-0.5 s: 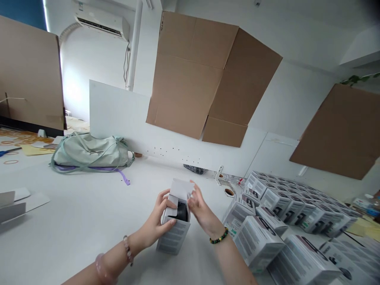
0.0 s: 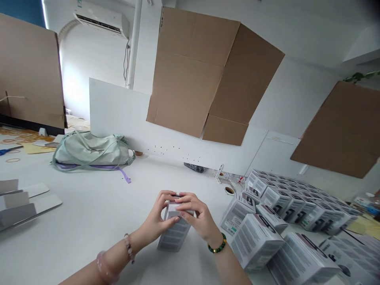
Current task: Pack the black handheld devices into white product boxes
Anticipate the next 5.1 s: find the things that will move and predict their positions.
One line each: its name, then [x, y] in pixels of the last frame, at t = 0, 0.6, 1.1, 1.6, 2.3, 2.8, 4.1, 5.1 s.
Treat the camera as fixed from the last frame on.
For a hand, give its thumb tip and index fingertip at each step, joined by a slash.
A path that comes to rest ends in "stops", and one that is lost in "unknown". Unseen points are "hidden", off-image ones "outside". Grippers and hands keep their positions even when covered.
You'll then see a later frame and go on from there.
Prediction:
white product box: [176, 226] [175, 226] [183, 203] [227, 196] hidden hidden hidden [232, 191]
white product box: hidden hidden hidden hidden hidden hidden outside [167, 238]
left hand: [179, 214]/[178, 202] [178, 217]/[179, 202] [164, 196]/[169, 186] [164, 193]/[169, 191] [160, 199]/[167, 195] unknown
right hand: [180, 211]/[175, 210] [182, 210]/[177, 209] [186, 196]/[184, 181] [221, 175]/[224, 171] [163, 215]/[163, 205] [163, 218]/[164, 207] [150, 220]/[148, 208] [191, 184]/[188, 178]

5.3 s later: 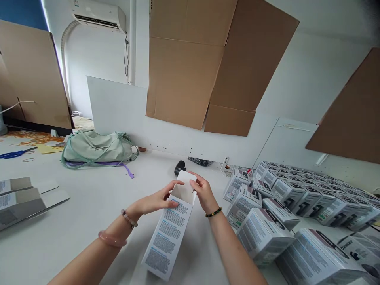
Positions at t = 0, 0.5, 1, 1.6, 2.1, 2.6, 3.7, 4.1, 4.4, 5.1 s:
white product box: [169, 234] [162, 236] [162, 198] [172, 211] [177, 211] [178, 210] [223, 198] stops
black handheld device: [180, 168] [180, 168] [178, 169] [186, 167] [184, 193] hidden hidden hidden hidden hidden
white product box: [27, 209] [27, 209] [27, 209] [27, 209] [27, 209] [27, 209] [27, 209] [27, 209] [20, 234] [167, 229]
left hand: [181, 204]/[186, 185] [176, 210]/[184, 191] [155, 171]/[155, 170] [174, 199]/[170, 178] [180, 201]/[180, 195] [182, 200]/[181, 185] unknown
right hand: [189, 179]/[187, 172] [181, 181]/[182, 179] [175, 167]/[176, 165] [194, 158]/[192, 154] [189, 178]/[194, 162] [183, 193]/[178, 190] unknown

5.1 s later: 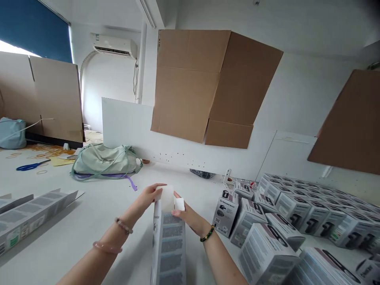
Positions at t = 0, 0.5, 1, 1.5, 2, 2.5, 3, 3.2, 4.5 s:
white product box: [169, 244] [168, 243] [167, 245] [166, 211] [166, 212] [177, 220] [174, 222] [175, 222] [236, 230]
black handheld device: hidden [177, 179] [177, 179] [177, 179] [184, 175] [172, 192] [179, 207] [179, 207] hidden
left hand: [165, 186]/[167, 185] [167, 189]/[166, 197] [167, 195]/[168, 193] [170, 200]/[162, 180] [169, 204]/[161, 179] [177, 219]/[171, 186] [177, 211]/[175, 199] [178, 212]/[173, 191] unknown
right hand: [171, 210]/[170, 190] [169, 207]/[165, 199] [166, 209]/[163, 198] [184, 176]/[183, 172] [190, 172]/[191, 168] [177, 186]/[177, 181] [176, 199]/[178, 183] [178, 201]/[177, 193] [157, 243]/[146, 249]

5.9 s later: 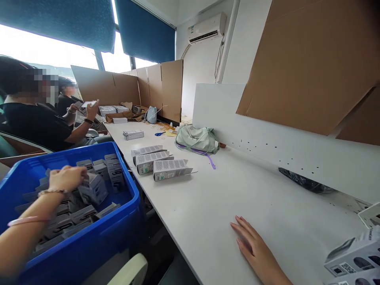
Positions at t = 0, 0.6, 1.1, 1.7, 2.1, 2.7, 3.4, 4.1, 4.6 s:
white product box: hidden [230, 242] [258, 219] [264, 255] [262, 255] [272, 221] [260, 211] [258, 209] [243, 184]
right hand: [236, 237]/[229, 224] [240, 265]/[235, 210] [285, 218]/[272, 199] [311, 212]/[299, 202] [313, 214]/[300, 203] [299, 227]/[296, 193] [262, 228]/[261, 206] [263, 230]/[261, 204] [263, 193]/[273, 184]

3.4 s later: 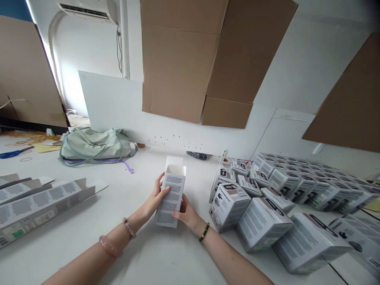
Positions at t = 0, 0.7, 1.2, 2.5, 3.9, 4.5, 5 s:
white product box: [170, 198] [168, 198] [156, 181] [170, 198] [168, 199] [166, 201] [174, 176]
black handheld device: hidden [171, 158] [171, 158] [173, 167] [175, 188] hidden hidden
left hand: [168, 183]/[165, 173] [168, 182]/[165, 171] [155, 171]/[141, 161] [169, 198]/[163, 168] [170, 194]/[169, 184] [169, 192]/[168, 182] [177, 179]/[166, 163]
right hand: [171, 213]/[172, 193] [172, 215]/[173, 191] [175, 180]/[181, 169] [181, 157]/[180, 156] [170, 186]/[170, 175] [171, 192]/[165, 189] [166, 221]/[157, 223]

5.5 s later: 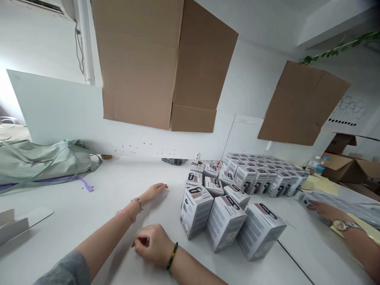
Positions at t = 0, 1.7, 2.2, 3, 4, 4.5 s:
white product box: hidden hidden [119, 245] [119, 248] [124, 212] [129, 213]
black handheld device: hidden hidden [139, 164] [139, 164] [156, 163] [120, 196]
right hand: [137, 244]/[133, 253] outside/[69, 253] [114, 244]/[122, 217] [115, 242]/[124, 218] [164, 159]/[170, 153] [125, 189]/[130, 187]

